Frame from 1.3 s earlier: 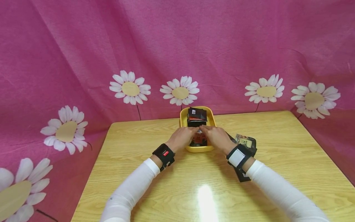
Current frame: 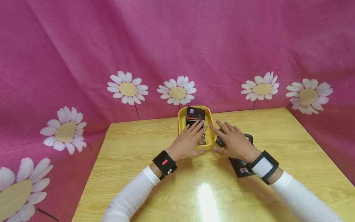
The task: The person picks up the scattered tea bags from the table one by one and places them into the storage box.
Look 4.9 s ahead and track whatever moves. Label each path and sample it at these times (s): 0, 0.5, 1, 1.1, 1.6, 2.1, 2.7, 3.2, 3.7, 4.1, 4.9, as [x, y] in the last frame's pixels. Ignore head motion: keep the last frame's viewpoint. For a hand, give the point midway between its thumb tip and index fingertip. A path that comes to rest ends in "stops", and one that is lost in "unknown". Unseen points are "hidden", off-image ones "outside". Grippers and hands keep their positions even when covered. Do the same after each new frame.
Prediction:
black tea bag with barcode: [242, 168] [242, 168] [244, 168] [244, 168] [242, 166] [232, 164] [209, 138] [198, 128] [196, 131] [196, 137] [196, 137]
left hand: [208, 137] [232, 159] [240, 167] [240, 166] [238, 165] [228, 162] [207, 137] [197, 128] [195, 131] [197, 135] [221, 142]
right hand: [213, 138] [239, 159] [242, 164] [242, 165] [241, 167] [234, 162] [214, 137] [203, 127] [200, 129] [198, 135] [224, 140]

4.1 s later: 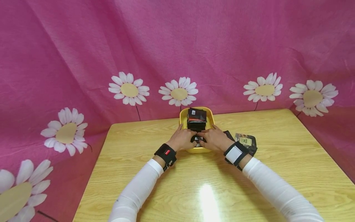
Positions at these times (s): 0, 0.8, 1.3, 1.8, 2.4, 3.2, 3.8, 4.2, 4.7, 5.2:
black tea bag with barcode: [243, 156] [243, 156] [240, 158] [242, 160] [240, 163] [220, 134] [199, 127] [197, 132] [197, 138] [197, 141]
left hand: [198, 137] [223, 144] [237, 156] [234, 158] [233, 158] [219, 130] [200, 129] [197, 135] [199, 137] [211, 132]
right hand: [199, 137] [226, 142] [239, 154] [239, 158] [238, 154] [224, 130] [204, 128] [201, 134] [201, 137] [211, 133]

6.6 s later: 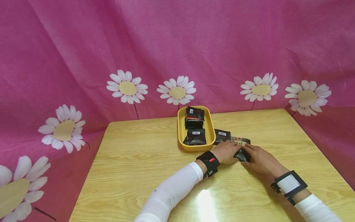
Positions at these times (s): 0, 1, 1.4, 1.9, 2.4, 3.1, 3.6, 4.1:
black tea bag with barcode: [242, 154] [244, 147] [240, 143] [223, 128] [204, 122] [196, 135] [195, 138] [197, 138]
left hand: [240, 152] [240, 146] [236, 144] [220, 129] [202, 124] [194, 132] [195, 136] [205, 131]
right hand: [242, 152] [245, 146] [243, 143] [227, 129] [207, 123] [200, 131] [198, 136] [205, 132]

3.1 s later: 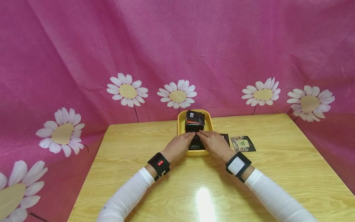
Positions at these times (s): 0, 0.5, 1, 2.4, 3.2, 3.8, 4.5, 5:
black tea bag with barcode: [196, 139] [195, 143] [194, 146] stops
tea bag with pale yellow label: [243, 144] [243, 144] [243, 144] [244, 145] [246, 154] [234, 144] [201, 128] [193, 133]
left hand: [194, 136] [195, 140] [205, 136] [244, 151] [240, 155] [231, 147] [200, 132] [195, 135]
right hand: [200, 135] [198, 140] [205, 136] [243, 147] [248, 152] [237, 144] [206, 130] [198, 133]

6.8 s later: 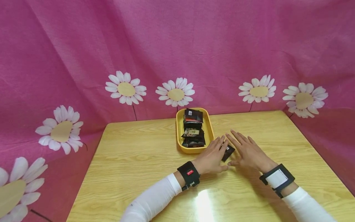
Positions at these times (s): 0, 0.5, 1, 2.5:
black tea bag with barcode: [227, 152] [224, 149] [227, 154] [201, 137]
left hand: [229, 152] [227, 156] [225, 158] [203, 133]
right hand: [227, 147] [224, 152] [227, 155] [209, 132]

